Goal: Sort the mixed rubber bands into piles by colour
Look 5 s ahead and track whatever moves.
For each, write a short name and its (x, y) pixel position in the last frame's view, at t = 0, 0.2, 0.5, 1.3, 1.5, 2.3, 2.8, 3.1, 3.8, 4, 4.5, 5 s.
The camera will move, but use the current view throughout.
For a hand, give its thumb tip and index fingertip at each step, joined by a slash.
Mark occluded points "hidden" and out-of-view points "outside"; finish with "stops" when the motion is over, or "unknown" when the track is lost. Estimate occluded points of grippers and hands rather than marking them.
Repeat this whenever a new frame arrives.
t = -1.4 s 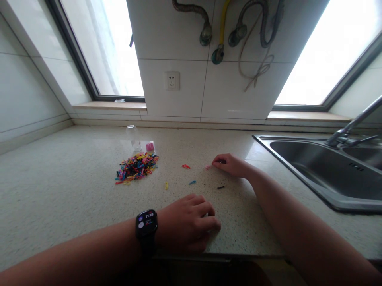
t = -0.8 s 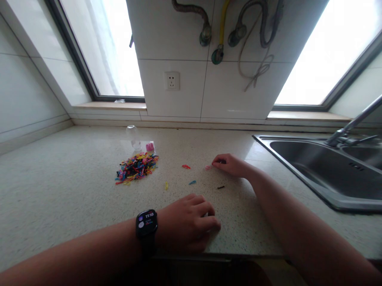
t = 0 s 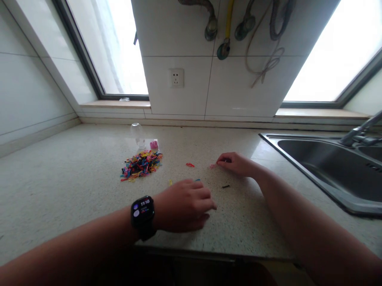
blue rubber band: hidden hidden hidden (164, 160) (185, 169) (196, 181) stops
left hand: (207, 216)/(211, 208) (179, 170)/(181, 168) (160, 161)/(158, 162) (164, 160)/(162, 160) (182, 169)/(182, 169) (194, 182)/(193, 182) (191, 181)/(192, 180) (192, 183)/(192, 183) (193, 184)/(192, 184) (193, 183)/(192, 183) (176, 157)/(174, 159) unknown

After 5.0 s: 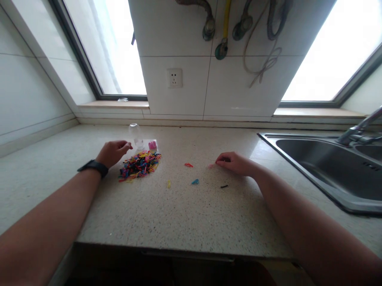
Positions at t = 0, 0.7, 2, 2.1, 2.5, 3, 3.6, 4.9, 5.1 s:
yellow rubber band: hidden hidden hidden (153, 157) (166, 170) (171, 182) stops
right hand: (217, 163)/(216, 165) (178, 165)/(174, 165) (156, 164)/(157, 165) (156, 165)/(157, 164) (167, 170)/(167, 172) (173, 181)/(166, 181) (176, 176)/(173, 177) (223, 155)/(221, 157) (223, 155)/(221, 157)

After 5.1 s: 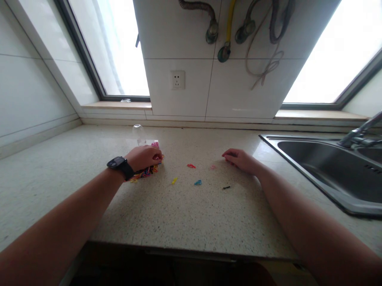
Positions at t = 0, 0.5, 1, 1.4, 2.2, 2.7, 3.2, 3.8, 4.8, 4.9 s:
blue rubber band: hidden hidden (159, 154) (174, 159) (201, 189) (201, 190) (201, 184) (201, 188) (199, 183) (199, 184)
left hand: (161, 160)/(160, 159) (163, 158)/(161, 157) (157, 153)/(155, 154) (174, 158)/(172, 157) (196, 186)/(199, 185) (200, 192)/(200, 188) (198, 187)/(197, 187) (197, 188)/(199, 185) (196, 188)/(193, 187) (196, 188)/(193, 187)

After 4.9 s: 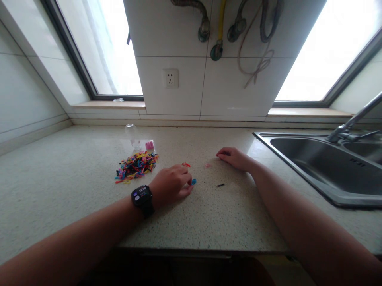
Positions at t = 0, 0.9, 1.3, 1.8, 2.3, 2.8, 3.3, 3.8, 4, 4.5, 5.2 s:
black rubber band: hidden hidden hidden hidden (163, 163) (217, 176) (220, 183) (218, 181) stops
left hand: (191, 187)/(188, 186) (129, 143)/(129, 151) (126, 141)/(128, 150) (128, 141)/(130, 151) (129, 142)/(130, 151) (129, 143)/(130, 152) (130, 145)/(130, 152) (131, 145)/(130, 152) (131, 145)/(130, 153) (131, 145)/(130, 153) (153, 158)/(150, 157)
right hand: (219, 156)/(217, 157) (219, 157)/(217, 157) (196, 154)/(195, 154) (152, 169)/(158, 166) (167, 162)/(168, 163) (218, 175)/(219, 176) (223, 184)/(222, 182) (222, 185)/(220, 181) (220, 183)/(218, 181) (218, 178)/(216, 175) (215, 165)/(218, 168)

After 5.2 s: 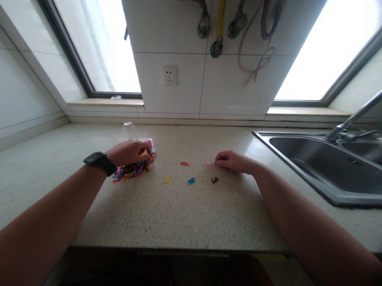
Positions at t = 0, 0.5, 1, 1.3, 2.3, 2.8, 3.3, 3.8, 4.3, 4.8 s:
pink rubber band: hidden (155, 153) (181, 160) (199, 166) (208, 166) stops
left hand: (151, 157)/(149, 155) (152, 154)/(152, 153) (179, 161)/(178, 160) (199, 167)/(198, 166) (209, 168)/(208, 168) (209, 167)/(207, 167) (171, 151)/(170, 153) (169, 167)/(168, 175) (201, 230)/(190, 229) (203, 234)/(191, 229)
right hand: (214, 164)/(217, 166) (214, 164)/(216, 166) (213, 164)/(215, 166) (213, 164)/(214, 166) (213, 164)/(213, 165) (213, 164)/(213, 166) (213, 164)/(213, 166) (214, 163)/(215, 165) (203, 153)/(202, 154) (157, 161)/(161, 159)

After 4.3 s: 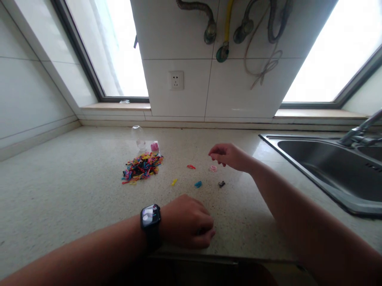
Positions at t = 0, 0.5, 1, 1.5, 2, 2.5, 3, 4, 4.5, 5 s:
yellow rubber band: hidden hidden (168, 160) (178, 179) (177, 182) stops
red rubber band: hidden hidden hidden hidden hidden hidden (161, 159) (182, 158) (191, 167) (190, 168)
left hand: (209, 235)/(198, 233) (211, 240)/(199, 234) (211, 240)/(199, 234) (211, 239)/(199, 234) (210, 239)/(200, 235) (209, 229)/(201, 225) (161, 161)/(158, 163) (181, 159)/(180, 159) (189, 170)/(192, 168) (184, 165)/(188, 165)
right hand: (210, 157)/(209, 158) (164, 164)/(167, 162) (169, 160)/(169, 160) (184, 180)/(181, 180) (182, 181)/(180, 179) (217, 163)/(217, 165) (222, 161)/(221, 163) (220, 163)/(219, 164) stops

